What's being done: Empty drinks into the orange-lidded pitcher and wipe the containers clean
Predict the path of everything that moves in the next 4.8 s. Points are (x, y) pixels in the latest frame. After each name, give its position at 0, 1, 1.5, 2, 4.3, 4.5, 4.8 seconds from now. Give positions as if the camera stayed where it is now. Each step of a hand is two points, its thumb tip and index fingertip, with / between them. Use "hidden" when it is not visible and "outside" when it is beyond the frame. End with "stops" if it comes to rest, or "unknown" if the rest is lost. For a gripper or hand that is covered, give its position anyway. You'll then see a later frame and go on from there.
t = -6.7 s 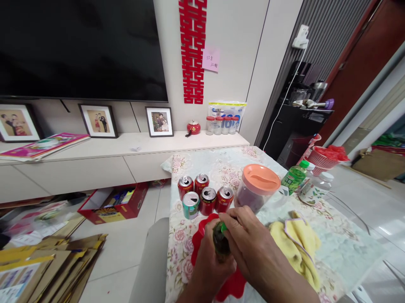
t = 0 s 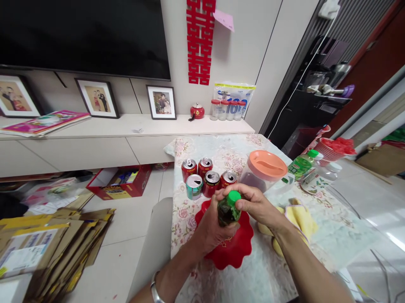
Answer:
green plastic bottle: (227, 213) (230, 209) (232, 210) (233, 208) hidden (224, 221) (227, 214)
yellow cloth: (294, 224) (294, 224) (294, 224) (294, 224) (265, 232) stops
left hand: (238, 225)/(230, 195) (241, 220)/(233, 198) (240, 222)/(234, 201) (244, 215)/(231, 196) (235, 220)/(236, 219) (240, 221)/(233, 203) (241, 225)/(229, 198)
right hand: (235, 203)/(224, 195) (235, 196)/(226, 190) (243, 199)/(229, 191) (235, 196)/(232, 188) (234, 196)/(227, 205) (242, 189)/(231, 200) (249, 191)/(242, 199)

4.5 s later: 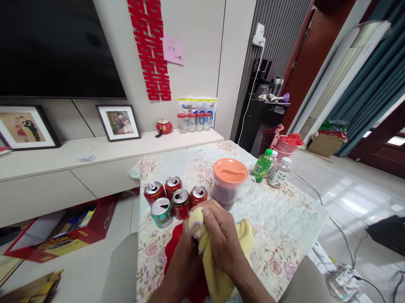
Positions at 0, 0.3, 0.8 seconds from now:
green plastic bottle: (195, 247) (198, 237) (203, 237)
yellow cloth: (221, 255) (225, 251) (233, 258)
left hand: (211, 240)/(204, 221) (213, 244)/(200, 216) (203, 251)/(195, 219)
right hand: (203, 207)/(195, 222) (213, 206)/(208, 217) (208, 221)/(207, 228)

